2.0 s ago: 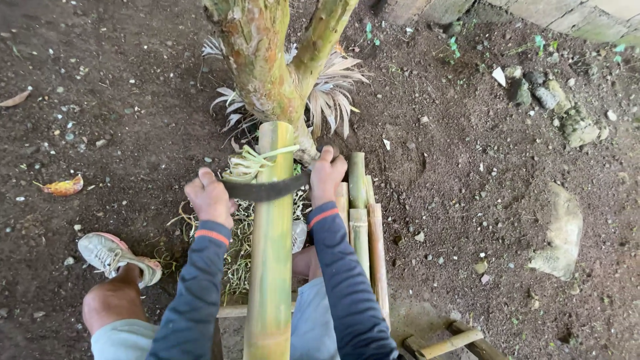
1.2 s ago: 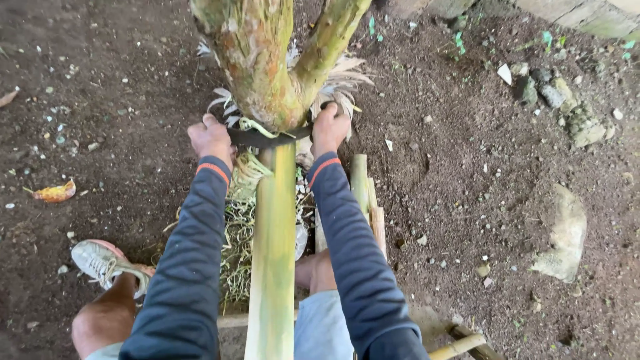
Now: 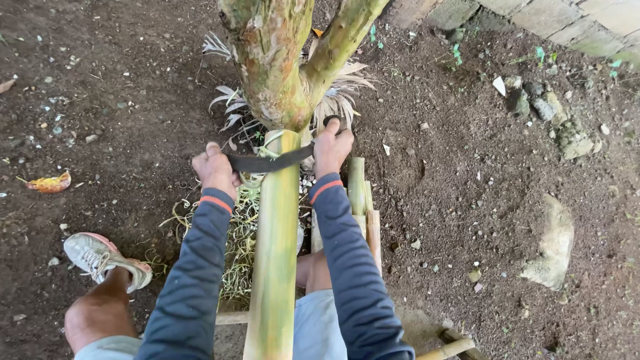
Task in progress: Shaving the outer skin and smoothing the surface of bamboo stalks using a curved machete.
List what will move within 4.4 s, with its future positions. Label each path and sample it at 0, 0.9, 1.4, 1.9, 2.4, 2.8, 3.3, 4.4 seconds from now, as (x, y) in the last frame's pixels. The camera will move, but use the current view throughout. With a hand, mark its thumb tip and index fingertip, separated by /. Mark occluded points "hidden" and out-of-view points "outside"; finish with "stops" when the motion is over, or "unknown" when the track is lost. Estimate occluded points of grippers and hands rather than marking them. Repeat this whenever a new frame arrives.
curved machete: (272, 164) (272, 195) (273, 202) (276, 146) (271, 155) (256, 222) (257, 222) (279, 160)
thick yellow-green bamboo stalk: (275, 246) (275, 246) (275, 246) (275, 246) (275, 246) (271, 254) (272, 260) (269, 251)
left hand: (210, 143)/(214, 152) (206, 175)/(213, 190) (211, 187)/(216, 197) (217, 128)/(219, 138) (211, 140)/(213, 149) (256, 303)/(252, 276) (280, 316)/(256, 278) (226, 125)/(227, 144)
right hand: (336, 117)/(332, 128) (333, 146)/(325, 152) (332, 148)/(331, 155) (337, 102)/(336, 111) (331, 110)/(329, 121) (318, 182)/(310, 186) (320, 187)/(313, 191) (335, 137)/(323, 141)

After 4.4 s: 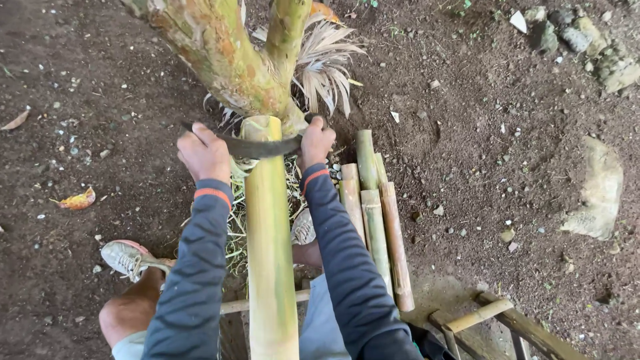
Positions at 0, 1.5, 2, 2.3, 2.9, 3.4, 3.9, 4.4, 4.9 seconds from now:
curved machete: (262, 150) (259, 170) (257, 124) (257, 128) (254, 234) (255, 163) (255, 131) (251, 185) (252, 204)
left hand: (199, 123)/(206, 142) (196, 149)/(209, 169) (197, 102)/(198, 115) (199, 105)/(204, 125) (193, 226)/(210, 242) (193, 147)/(206, 162) (194, 111)/(198, 126) (190, 168)/(200, 181) (194, 199)/(208, 210)
right hand: (318, 117)/(308, 123) (318, 127)/(308, 139) (315, 92)/(310, 103) (312, 94)/(307, 104) (314, 172)/(311, 176) (314, 113)/(315, 121) (310, 82)/(302, 96) (312, 138)/(307, 148) (307, 145)/(308, 152)

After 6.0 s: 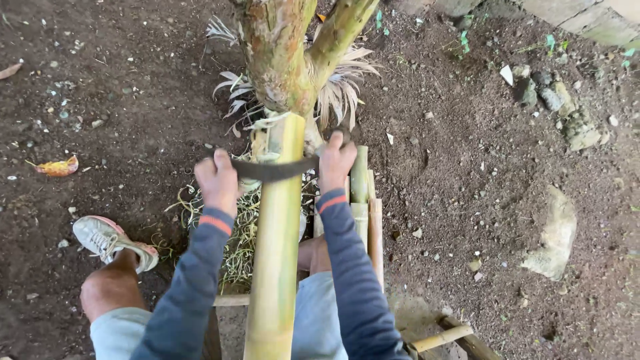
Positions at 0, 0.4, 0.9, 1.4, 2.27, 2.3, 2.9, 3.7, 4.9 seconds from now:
curved machete: (274, 172) (273, 228) (277, 163) (280, 127) (279, 164) (279, 160) (283, 124) (270, 221) (271, 215)
left hand: (219, 151)/(224, 163) (221, 214)/(231, 233) (225, 150)/(230, 161) (227, 113)/(228, 122) (228, 142)/(235, 155) (226, 139)/(233, 149) (231, 94)/(230, 108) (260, 307)/(263, 278) (227, 187)/(234, 198)
right hand: (339, 133)/(331, 138) (334, 173)/(329, 175) (336, 116)/(339, 124) (338, 87)/(336, 98) (343, 127)/(337, 135) (341, 125)/(333, 133) (345, 92)/(340, 104) (335, 182)/(324, 186) (334, 173)/(326, 178)

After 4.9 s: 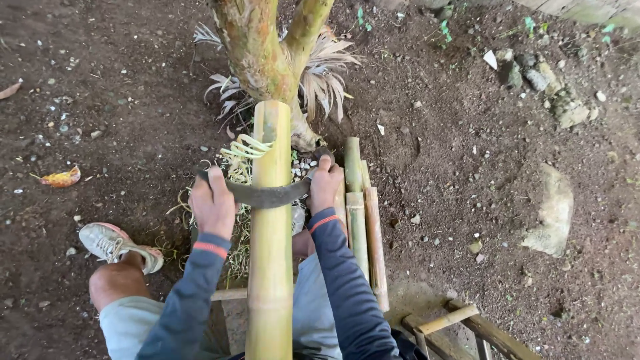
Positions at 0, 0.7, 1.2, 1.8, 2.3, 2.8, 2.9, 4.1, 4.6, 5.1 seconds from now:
curved machete: (266, 197) (266, 184) (270, 138) (272, 113) (253, 235) (264, 180) (261, 162) (259, 155) (259, 213) (263, 134)
left hand: (219, 167)/(228, 180) (209, 154)/(226, 176) (215, 104)/(225, 127) (218, 83)/(220, 98) (192, 215)/(209, 236) (206, 154)/(222, 172) (205, 133)/(217, 153) (204, 130)/(208, 143) (201, 191)/(218, 211) (205, 115)/(208, 127)
right hand: (325, 155)/(318, 162) (329, 140)/(321, 148) (329, 108)/(320, 118) (326, 85)/(319, 94) (315, 178)/(309, 182) (323, 138)/(316, 145) (323, 122)/(317, 131) (320, 122)/(314, 131) (320, 162)/(312, 166) (322, 96)/(322, 106)

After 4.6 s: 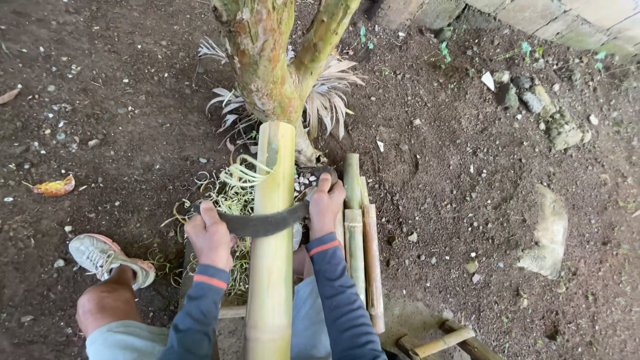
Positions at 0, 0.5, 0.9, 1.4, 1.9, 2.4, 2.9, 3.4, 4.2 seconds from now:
curved machete: (264, 225) (269, 145) (271, 127) (271, 129) (269, 224) (275, 167) (273, 137) (274, 137) (269, 205)
left hand: (207, 202)/(223, 223) (212, 125)/(214, 137) (218, 101)/(220, 114) (216, 107)/(218, 122) (212, 201)/(225, 222) (220, 147)/(219, 159) (217, 112)/(217, 124) (219, 120)/(220, 130) (289, 270)/(264, 235)
right hand: (326, 174)/(318, 178) (329, 108)/(327, 118) (329, 89)/(328, 103) (328, 107)/(320, 119) (333, 174)/(328, 175) (334, 122)/(329, 129) (329, 95)/(333, 106) (333, 103)/(327, 115) (333, 169)/(322, 176)

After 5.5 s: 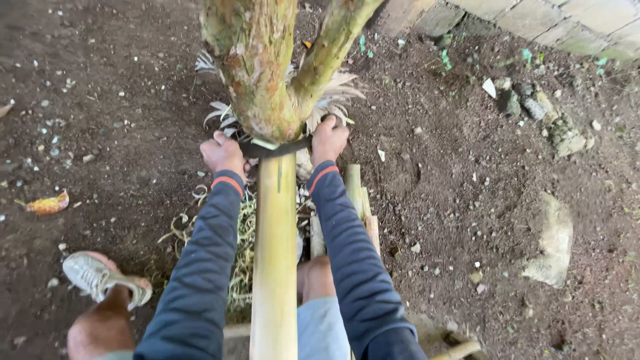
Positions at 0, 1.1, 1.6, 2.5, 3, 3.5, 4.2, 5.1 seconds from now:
curved machete: (274, 150) (275, 165) (270, 184) (275, 163) (271, 199) (269, 192) (274, 152) (270, 166)
left hand: (218, 129)/(227, 144) (223, 139)/(233, 156) (216, 159)/(228, 177) (223, 135)/(234, 154) (218, 176)/(231, 193) (214, 167)/(224, 181) (222, 125)/(228, 138) (215, 145)/(229, 162)
right hand: (334, 115)/(331, 128) (333, 133)/(327, 141) (329, 150)/(320, 158) (330, 132)/(321, 138) (329, 164)/(320, 170) (329, 157)/(320, 164) (326, 124)/(318, 131) (329, 127)/(323, 136)

